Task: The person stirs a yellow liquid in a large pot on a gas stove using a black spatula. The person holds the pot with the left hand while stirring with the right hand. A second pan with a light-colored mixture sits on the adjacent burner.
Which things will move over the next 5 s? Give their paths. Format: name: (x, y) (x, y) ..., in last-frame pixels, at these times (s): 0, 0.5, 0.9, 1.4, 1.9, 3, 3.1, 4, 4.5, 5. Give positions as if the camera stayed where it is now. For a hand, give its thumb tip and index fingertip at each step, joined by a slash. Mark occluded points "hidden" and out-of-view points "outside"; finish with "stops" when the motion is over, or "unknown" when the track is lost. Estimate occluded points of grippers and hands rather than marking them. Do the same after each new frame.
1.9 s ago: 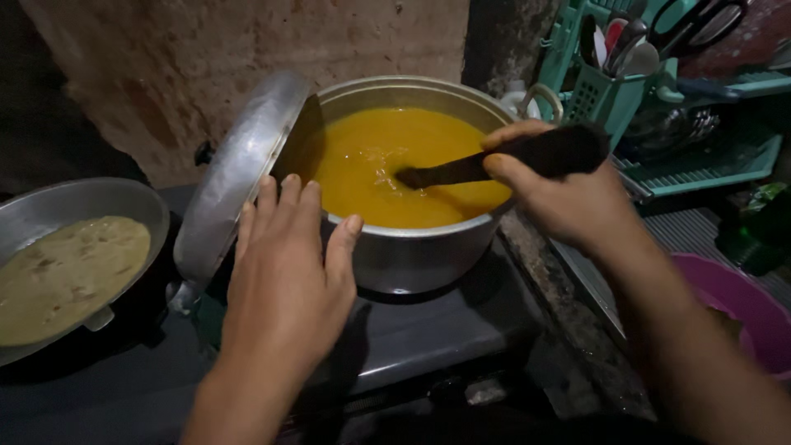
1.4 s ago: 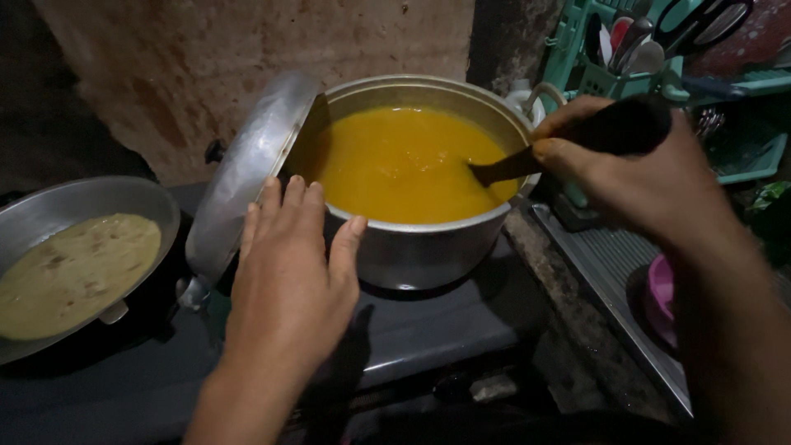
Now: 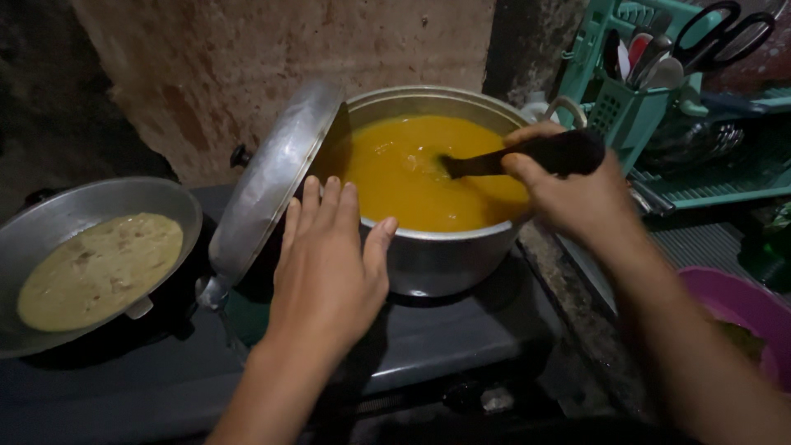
black spatula: (513, 158) (560, 170) (502, 194) (476, 166) (563, 170) (512, 161) (524, 161) (468, 173) (515, 152) (552, 160)
left hand: (388, 221)/(343, 185) (381, 220)/(343, 176) (388, 187)/(365, 146) (390, 188)/(362, 155) (390, 188)/(358, 151) (367, 224)/(356, 221) (365, 233)/(354, 232) (338, 338)/(324, 309) (337, 363)/(315, 314) (335, 362)/(309, 294)
right hand: (513, 163)/(511, 148) (548, 173)/(541, 163) (488, 201)/(488, 179) (471, 170)/(472, 149) (555, 178)/(549, 156) (508, 167)/(509, 146) (519, 168)/(519, 148) (458, 177)/(460, 155) (511, 159)/(510, 139) (542, 160)/(537, 146)

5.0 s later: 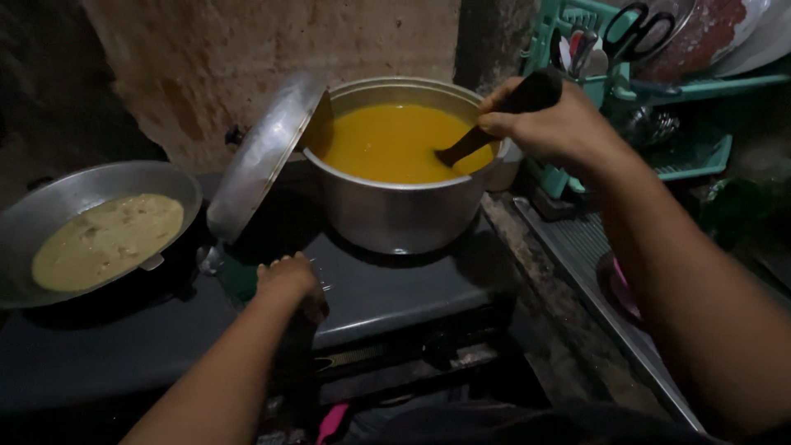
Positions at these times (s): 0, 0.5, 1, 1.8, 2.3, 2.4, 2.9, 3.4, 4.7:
black spatula: (494, 124) (431, 133) (458, 123) (502, 118) (436, 125) (433, 125) (473, 117) (513, 117) (477, 116)
right hand: (486, 123)/(483, 113) (421, 119)/(425, 123) (451, 121)/(449, 113) (505, 116)/(496, 108) (435, 122)/(435, 116) (427, 121)/(426, 111) (468, 118)/(469, 106) (501, 115)/(501, 104) (471, 117)/(474, 105)

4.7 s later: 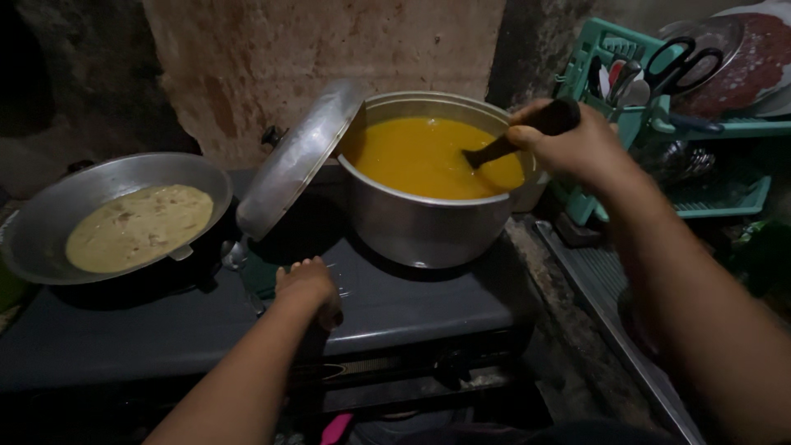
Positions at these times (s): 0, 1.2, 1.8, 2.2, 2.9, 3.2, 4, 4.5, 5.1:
black spatula: (517, 137) (483, 144) (535, 144) (541, 154) (493, 160) (509, 153) (502, 159) (462, 149) (519, 144)
left hand: (333, 327)/(315, 267) (327, 324)/(311, 265) (331, 325)/(315, 267) (330, 325)/(314, 267) (332, 328)/(312, 264) (332, 327)/(314, 268) (327, 324)/(302, 260) stops
right hand: (511, 138)/(514, 126) (475, 138)/(477, 129) (529, 147)/(528, 139) (533, 152)/(528, 146) (485, 158)/(486, 146) (502, 155)/(506, 141) (490, 157)/(500, 152) (457, 151)/(460, 143) (518, 149)/(520, 146)

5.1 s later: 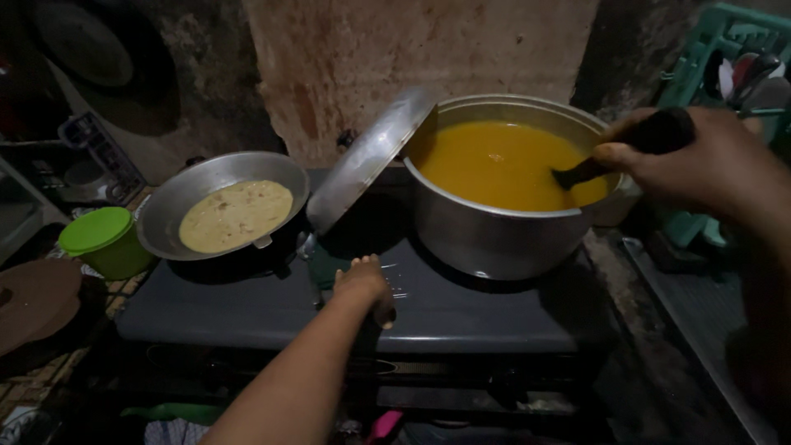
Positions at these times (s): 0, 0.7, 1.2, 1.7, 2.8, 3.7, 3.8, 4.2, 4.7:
black spatula: (614, 152) (580, 159) (618, 158) (659, 163) (569, 149) (623, 160) (606, 158) (533, 157) (625, 148)
right hand: (612, 157)/(616, 154) (569, 156)/(571, 144) (605, 159)/(612, 146) (652, 157)/(651, 154) (555, 144)/(566, 130) (623, 148)/(625, 156) (601, 150)/(606, 155) (526, 152)/(529, 143) (620, 150)/(627, 138)

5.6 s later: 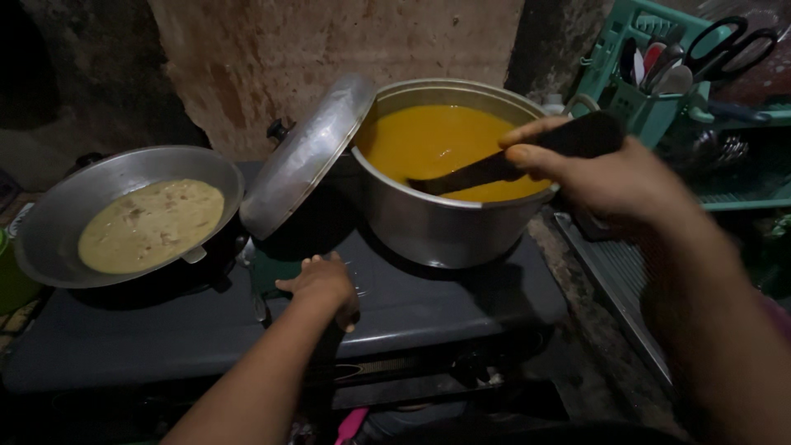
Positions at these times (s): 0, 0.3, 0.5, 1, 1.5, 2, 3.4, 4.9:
black spatula: (513, 161) (499, 153) (529, 147) (587, 146) (540, 160) (478, 147) (524, 158) (566, 146)
right hand: (514, 157)/(511, 148) (496, 152)/(497, 140) (529, 148)/(532, 135) (585, 149)/(591, 144) (536, 155)/(536, 149) (470, 148)/(473, 134) (530, 152)/(523, 145) (559, 135)/(560, 140)

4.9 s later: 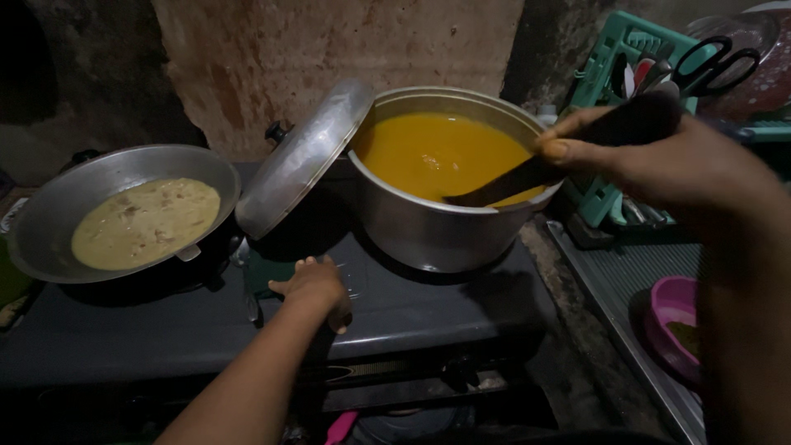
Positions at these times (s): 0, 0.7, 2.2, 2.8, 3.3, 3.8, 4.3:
black spatula: (556, 158) (508, 160) (471, 166) (540, 158) (573, 159) (481, 162) (504, 150)
right hand: (549, 147)/(551, 152) (504, 163)/(512, 149) (459, 167)/(464, 157) (532, 166)/(535, 153) (567, 156)/(574, 159) (478, 163)/(478, 153) (495, 150)/(503, 139)

